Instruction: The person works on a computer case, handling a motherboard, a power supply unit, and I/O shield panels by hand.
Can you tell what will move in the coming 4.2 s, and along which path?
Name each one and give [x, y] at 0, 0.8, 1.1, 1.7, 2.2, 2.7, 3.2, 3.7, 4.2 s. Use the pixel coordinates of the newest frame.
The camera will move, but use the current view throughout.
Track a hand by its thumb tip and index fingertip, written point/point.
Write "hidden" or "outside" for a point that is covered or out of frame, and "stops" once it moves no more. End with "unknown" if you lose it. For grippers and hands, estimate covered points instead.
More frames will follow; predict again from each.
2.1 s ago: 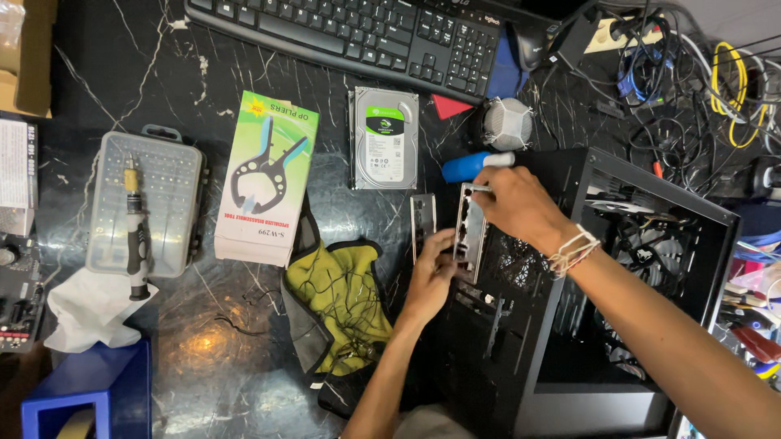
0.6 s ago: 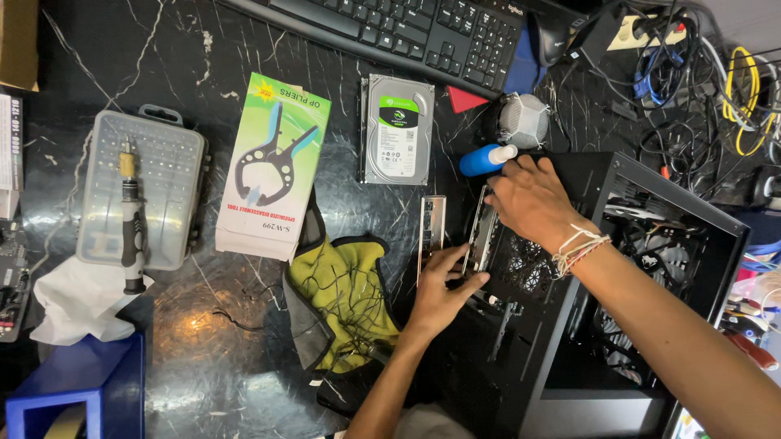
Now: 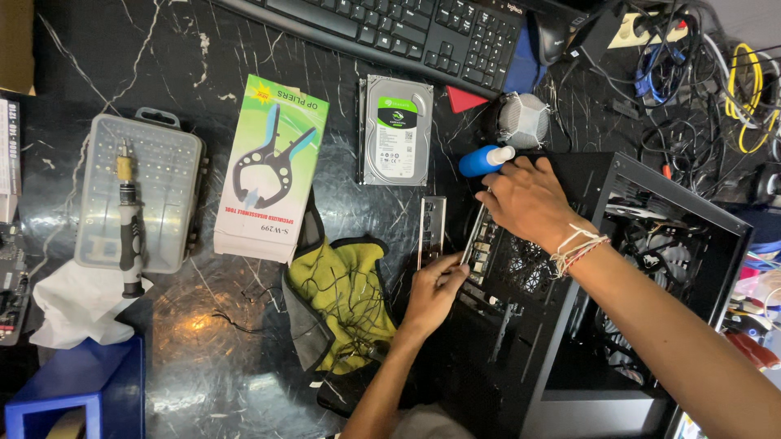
silver I/O shield plate: [477, 234] [479, 237] [483, 235] [481, 233] [470, 238] [462, 224] [458, 220] [467, 236] [465, 208]
blue spray bottle: [484, 161] [486, 158] [488, 158] [488, 158] [479, 143] [462, 122] stops
left hand: [468, 270]/[470, 254] [490, 283]/[467, 251] [491, 281]/[469, 249] [490, 278]/[465, 247] [458, 273]/[453, 249] [428, 227]/[415, 196] [421, 210]/[417, 203] [439, 218]/[434, 208] [452, 246]/[423, 223]
right hand: [484, 196]/[490, 188] [488, 199]/[490, 192] [493, 202]/[495, 193] [496, 202]/[494, 193] [495, 220]/[484, 207] [480, 206]/[473, 212] [487, 218]/[476, 218] [469, 209]/[461, 218] [499, 189]/[482, 162]

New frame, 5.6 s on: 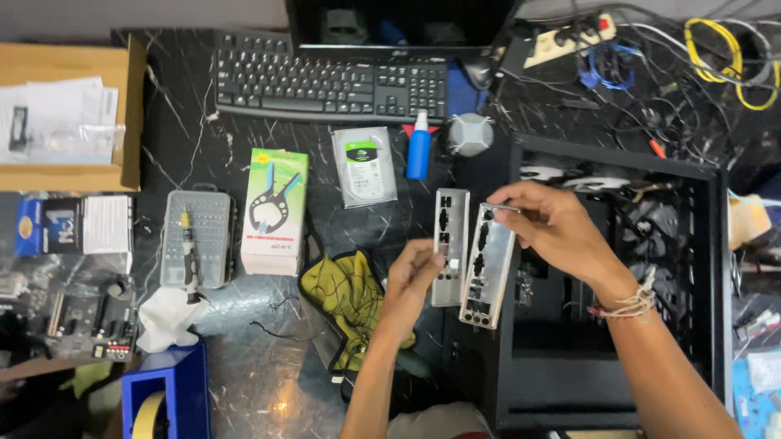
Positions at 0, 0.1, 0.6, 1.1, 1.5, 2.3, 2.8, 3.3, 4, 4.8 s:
silver I/O shield plate: [488, 266] [514, 280] [685, 407] outside outside outside outside outside outside [719, 406]
silver I/O shield plate: [450, 246] [481, 259] [705, 405] outside outside outside outside outside outside outside
left hand: [440, 255]/[445, 249] [453, 264]/[460, 258] [603, 359]/[608, 356] outside outside outside outside outside outside outside/[709, 396]
right hand: [503, 214]/[492, 204] [534, 230]/[524, 216] [725, 358]/[723, 337] outside outside outside outside outside outside [698, 414]/[690, 405]

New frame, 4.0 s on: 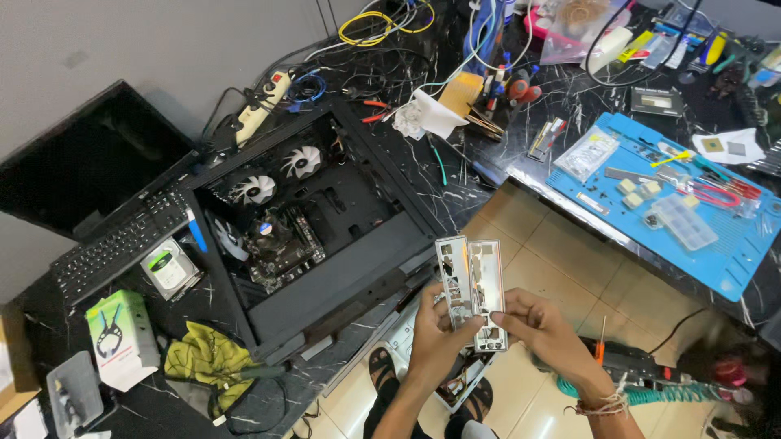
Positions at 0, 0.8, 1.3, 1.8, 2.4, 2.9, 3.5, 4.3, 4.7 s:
silver I/O shield plate: [488, 295] [514, 226] [470, 185] [467, 195] hidden hidden hidden hidden hidden
silver I/O shield plate: [455, 285] [485, 203] [447, 189] [444, 201] hidden hidden hidden hidden hidden
black and yellow power supply unit: hidden hidden hidden hidden [449, 377] [453, 371] [442, 352] [427, 340] [442, 364]
red foam sheet: [439, 337] [439, 337] [439, 337] [439, 337] [448, 346] [416, 347] [414, 338] stops
grey optical disc drive: hidden hidden hidden hidden [471, 378] [466, 383] [460, 389] [452, 375] [459, 380]
left hand: [479, 319]/[455, 287] [499, 251]/[483, 226] [475, 228]/[451, 217] [488, 270]/[494, 277] [447, 376]/[458, 352] [447, 391]/[449, 358] [452, 379]/[445, 340] [429, 355]/[421, 323] [443, 383]/[443, 351]
right hand: [493, 314]/[485, 312] [517, 243]/[514, 242] [482, 218]/[480, 199] [533, 278]/[527, 265] [479, 341]/[478, 333] [451, 377]/[451, 355] [472, 408]/[475, 381] [469, 393]/[466, 392] [467, 407]/[465, 394]

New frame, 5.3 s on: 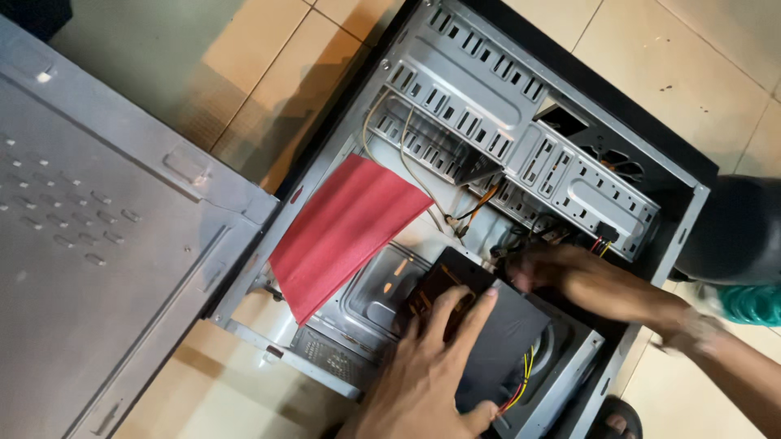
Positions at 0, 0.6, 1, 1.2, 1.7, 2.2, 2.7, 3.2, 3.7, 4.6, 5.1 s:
black and yellow power supply unit: [473, 332] [477, 329] [475, 328] [472, 328] [471, 330] [457, 313] [578, 299] outside outside [698, 394] outside
left hand: [492, 412]/[493, 291] [488, 417]/[489, 294] [485, 406]/[483, 286] [486, 408]/[485, 285] [498, 405]/[479, 282] [472, 369]/[416, 265] [532, 377]/[576, 321] outside outside [612, 305]/[603, 288] outside
right hand: [582, 281]/[523, 294] [471, 253]/[519, 222] [477, 237]/[518, 220] [486, 244]/[528, 229] [534, 301]/[553, 289] [551, 357]/[568, 322] outside/[636, 270] outside outside [732, 420]/[679, 392] [778, 422]/[714, 399]

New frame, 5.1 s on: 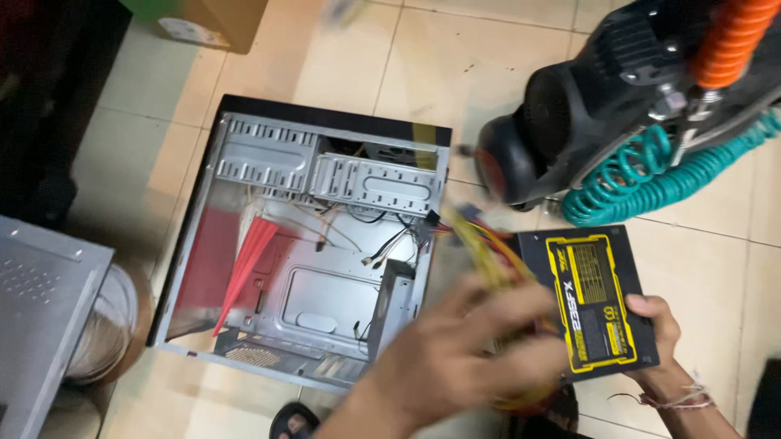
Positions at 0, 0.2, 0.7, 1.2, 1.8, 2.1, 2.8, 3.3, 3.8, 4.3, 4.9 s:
silver I/O shield plate: hidden hidden hidden hidden hidden hidden hidden hidden hidden [303, 283] [522, 310]
black and yellow power supply unit: [583, 301] [613, 331] [555, 310] [539, 292] [549, 287] stops
grey optical disc drive: [390, 307] [390, 307] [390, 307] [390, 307] [390, 307] [381, 315] [397, 326] stops
left hand: [548, 344]/[564, 346] [590, 368]/[625, 351] [523, 310]/[541, 284] [502, 292]/[509, 292] [354, 316]/[360, 313] [327, 306]/[334, 305] [261, 347]/[268, 337] [267, 393]/[273, 368] [272, 356]/[287, 336] [244, 340]/[251, 331] [504, 299]/[507, 304]
right hand: [635, 297]/[589, 297] [664, 345]/[642, 310] [588, 320]/[597, 284] [569, 277]/[568, 267] [389, 298]/[385, 278] [372, 294]/[367, 271] [377, 298]/[369, 282] [309, 299]/[307, 304] [299, 318]/[307, 313] [353, 266]/[351, 262] [612, 296]/[613, 287]

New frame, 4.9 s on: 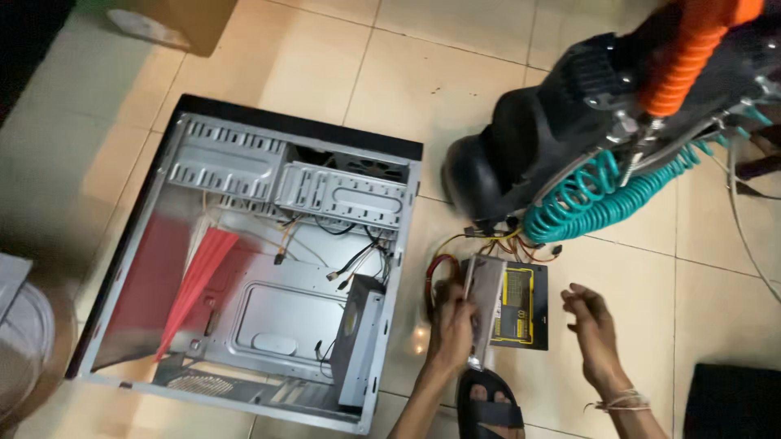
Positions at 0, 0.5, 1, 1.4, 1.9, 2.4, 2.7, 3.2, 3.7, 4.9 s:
silver I/O shield plate: [483, 311] [484, 302] [246, 323] [281, 312] [309, 266] [372, 261] [299, 283] [280, 304] [308, 332] hidden
black and yellow power supply unit: [512, 305] [516, 305] [346, 236] [274, 289] [283, 285] stops
open grey metal computer case: [250, 262] [250, 262] [250, 262] [250, 262] [250, 262] [250, 262] [250, 262] [290, 252] [292, 255] hidden
left hand: [466, 301]/[469, 306] [464, 305]/[464, 301] [234, 341]/[234, 339] [261, 312]/[273, 309] [292, 286]/[302, 281] [357, 273]/[363, 264] [290, 289]/[292, 281] [272, 327]/[272, 318] [298, 344]/[293, 334] unknown
right hand: [563, 294]/[563, 287] [544, 309]/[551, 302] [358, 214]/[379, 160] [252, 293]/[292, 242] [389, 258]/[384, 236] [416, 261]/[425, 256] [309, 284]/[297, 234] [395, 356]/[356, 306] [388, 349]/[352, 306] unknown

